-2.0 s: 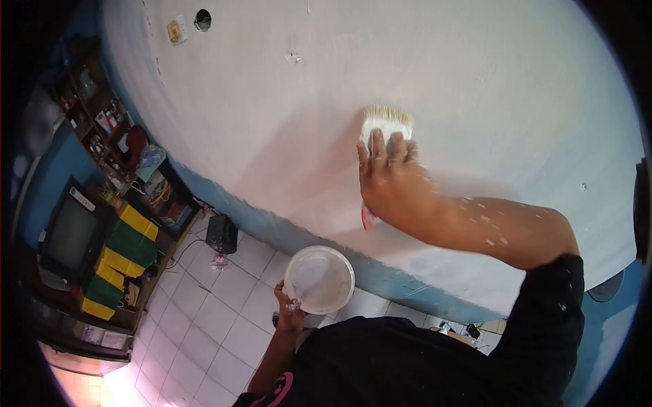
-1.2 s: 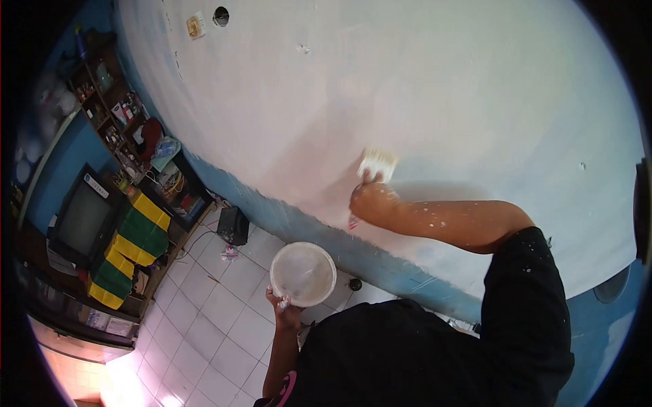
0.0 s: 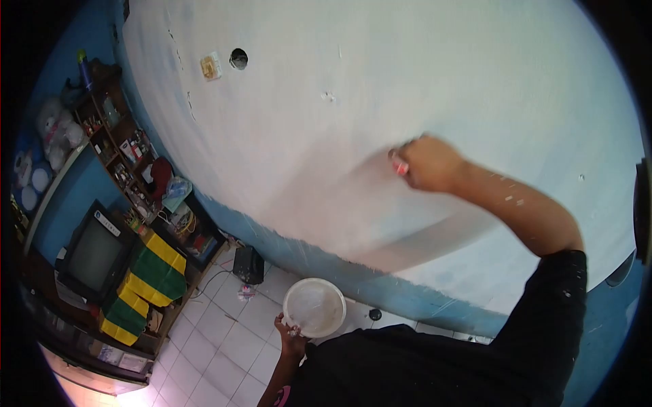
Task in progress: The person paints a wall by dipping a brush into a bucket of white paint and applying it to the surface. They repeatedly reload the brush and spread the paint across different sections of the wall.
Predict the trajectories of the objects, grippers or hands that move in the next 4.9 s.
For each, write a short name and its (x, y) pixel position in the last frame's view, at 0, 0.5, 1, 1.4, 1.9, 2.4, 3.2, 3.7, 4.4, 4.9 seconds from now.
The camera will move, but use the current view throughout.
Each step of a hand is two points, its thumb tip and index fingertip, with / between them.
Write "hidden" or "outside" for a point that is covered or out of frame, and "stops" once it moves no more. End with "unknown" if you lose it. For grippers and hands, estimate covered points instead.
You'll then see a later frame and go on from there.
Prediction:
wide paintbrush with red-tipped handle: (399, 159) (379, 172) (366, 10) (361, 134) (363, 138) (367, 69) (301, 255) (305, 253) (336, 239) (296, 259)
white plastic paint bucket: (314, 308) (317, 287) (320, 280) (311, 275) (309, 267) (306, 268) (308, 249) (314, 250) (311, 252) (301, 254)
left hand: (298, 326)/(283, 313) (296, 299)/(287, 289) (299, 293)/(290, 281) (292, 286)/(283, 276) (288, 276)/(282, 265) (287, 278)/(280, 268) (289, 265)/(279, 238) (295, 267)/(281, 238) (292, 268)/(276, 244) (284, 270)/(270, 241)
right hand: (411, 169)/(403, 159) (378, 201)/(377, 186) (377, 35)/(357, 22) (368, 156)/(351, 145) (359, 171)/(359, 161) (366, 109)/(362, 95) (315, 262)/(305, 255) (309, 258)/(303, 252) (358, 243)/(357, 234) (312, 262)/(305, 258)

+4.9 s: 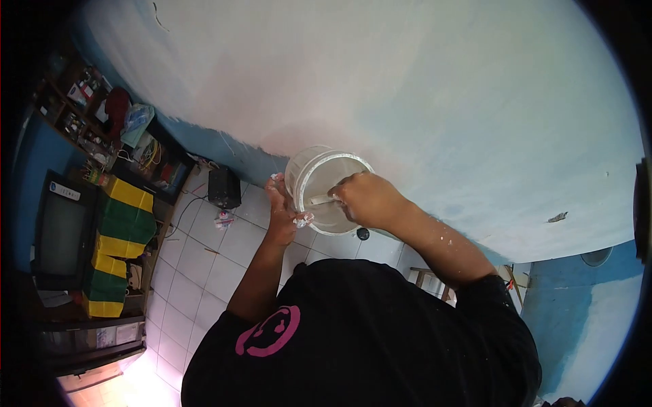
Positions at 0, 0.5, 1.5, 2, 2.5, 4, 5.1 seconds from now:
wide paintbrush with red-tipped handle: (326, 198) (325, 206) (409, 156) (520, 87) (463, 88) (544, 176) (413, 191)
white plastic paint bucket: (329, 190) (330, 194) (335, 188) (339, 194) (328, 201) (329, 216) (321, 246)
left hand: (311, 215)/(279, 173) (316, 215)/(282, 174) (308, 203)/(288, 173) (309, 207)/(297, 177) (300, 215)/(287, 189) (304, 244)/(304, 219) (298, 275)/(296, 245)
right hand: (350, 203)/(339, 197) (353, 209)/(354, 206) (432, 216)/(420, 180) (530, 119)/(528, 113) (467, 104)/(466, 98) (538, 195)/(539, 184) (404, 207)/(406, 200)

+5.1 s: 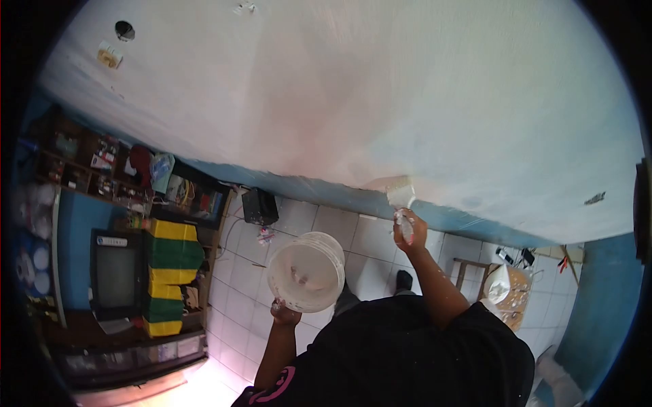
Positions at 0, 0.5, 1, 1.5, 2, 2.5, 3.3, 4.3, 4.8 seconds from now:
wide paintbrush with red-tipped handle: (402, 200) (386, 201) (424, 209) (446, 219) (467, 226) (427, 330) (321, 392) (339, 279) (339, 243)
white plastic paint bucket: (307, 273) (277, 249) (291, 251) (334, 263) (356, 276) (374, 299) (309, 378) (327, 282) (305, 245)
left hand: (281, 302)/(287, 273) (245, 265)/(259, 245) (258, 264)/(269, 244) (302, 282)/(310, 255) (330, 299)/(323, 269) (355, 318)/(335, 290) (316, 397)/(273, 374) (340, 312)/(285, 292) (294, 268)/(273, 261)
right hand: (394, 219)/(395, 212) (381, 214)/(381, 211) (419, 220)/(421, 214) (440, 234)/(444, 225) (463, 241)/(471, 228) (434, 337)/(432, 325) (317, 397)/(318, 387) (327, 288)/(333, 284) (368, 240)/(351, 234)

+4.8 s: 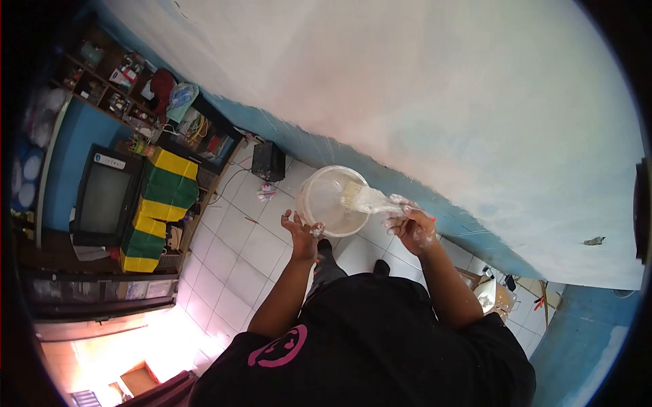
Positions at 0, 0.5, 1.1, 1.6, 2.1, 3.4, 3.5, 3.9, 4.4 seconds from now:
wide paintbrush with red-tipped handle: (379, 203) (345, 182) (337, 193) (374, 178) (400, 154) (380, 183) (391, 171) (376, 173) (385, 147)
white plastic paint bucket: (333, 200) (323, 180) (321, 174) (310, 172) (306, 178) (301, 192) (301, 193) (301, 189) (298, 178)
left hand: (318, 221)/(293, 210) (300, 185)/(293, 176) (305, 178)/(294, 163) (296, 177)/(282, 169) (291, 184)/(279, 174) (285, 198)/(273, 186) (285, 198)/(275, 186) (286, 194)/(275, 183) (280, 186)/(273, 178)
right hand: (409, 208)/(392, 199) (378, 198)/(358, 183) (341, 218)/(346, 212) (372, 191)/(365, 193) (397, 171)/(393, 172) (377, 190)/(373, 191) (384, 180)/(380, 182) (371, 185)/(367, 187) (378, 167)/(373, 170)

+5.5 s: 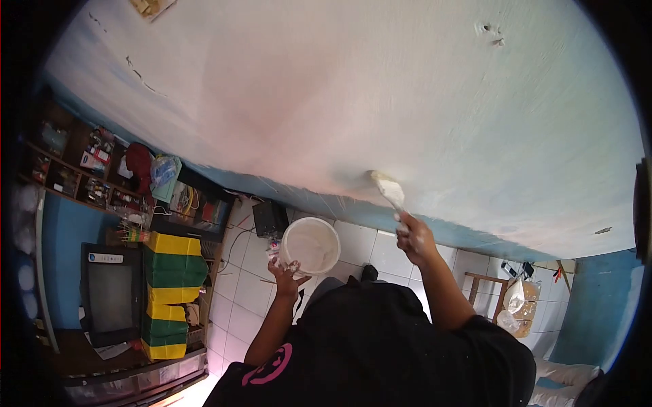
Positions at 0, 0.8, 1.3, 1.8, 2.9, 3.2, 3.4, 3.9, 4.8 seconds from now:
wide paintbrush with red-tipped handle: (393, 196) (385, 214) (383, 207) (371, 208) (384, 221) (379, 210) (361, 204) (304, 228) (189, 217)
white plastic paint bucket: (310, 245) (314, 250) (299, 252) (267, 262) (295, 246) (299, 237) (296, 236) (286, 218) (191, 209)
left hand: (294, 260)/(277, 255) (297, 262)/(280, 253) (280, 265)/(264, 251) (247, 271)/(238, 257) (276, 253)/(265, 242) (280, 251)/(266, 242) (280, 251)/(266, 242) (274, 237)/(254, 224) (182, 234)/(178, 205)
right hand: (405, 209)/(397, 218) (381, 228)/(382, 233) (380, 223)/(372, 235) (365, 218)/(363, 223) (378, 235)/(380, 239) (380, 214)/(375, 222) (366, 225)/(363, 233) (326, 248)/(320, 242) (189, 224)/(196, 211)

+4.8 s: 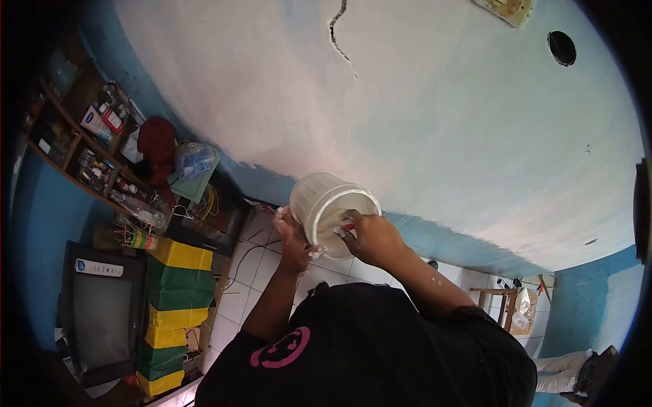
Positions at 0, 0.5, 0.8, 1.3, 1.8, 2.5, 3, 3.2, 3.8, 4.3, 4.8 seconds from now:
wide paintbrush with red-tipped handle: (338, 225) (319, 224) (314, 231) (319, 225) (325, 218) (376, 208) (392, 216) (393, 231) (258, 217) (200, 173) (233, 174)
white plastic paint bucket: (333, 214) (309, 219) (302, 220) (324, 222) (306, 213) (319, 221) (348, 228) (335, 219) (253, 204) (211, 173) (237, 167)
left hand: (322, 247)/(289, 206) (310, 248)/(268, 217) (304, 247)/(263, 222) (325, 245)/(285, 218) (301, 236)/(261, 222) (297, 255)/(276, 228) (330, 260)/(288, 212) (314, 251)/(274, 203) (239, 228)/(215, 195) (197, 192)/(186, 167) (224, 185)/(206, 160)
right hand: (344, 233)/(350, 218) (315, 232)/(316, 221) (316, 238)/(312, 228) (328, 232)/(334, 229) (329, 220)/(328, 217) (402, 201)/(396, 207) (436, 218)/(421, 215) (439, 229)/(426, 227) (262, 230)/(261, 217) (199, 181)/(207, 177) (227, 181)/(237, 177)

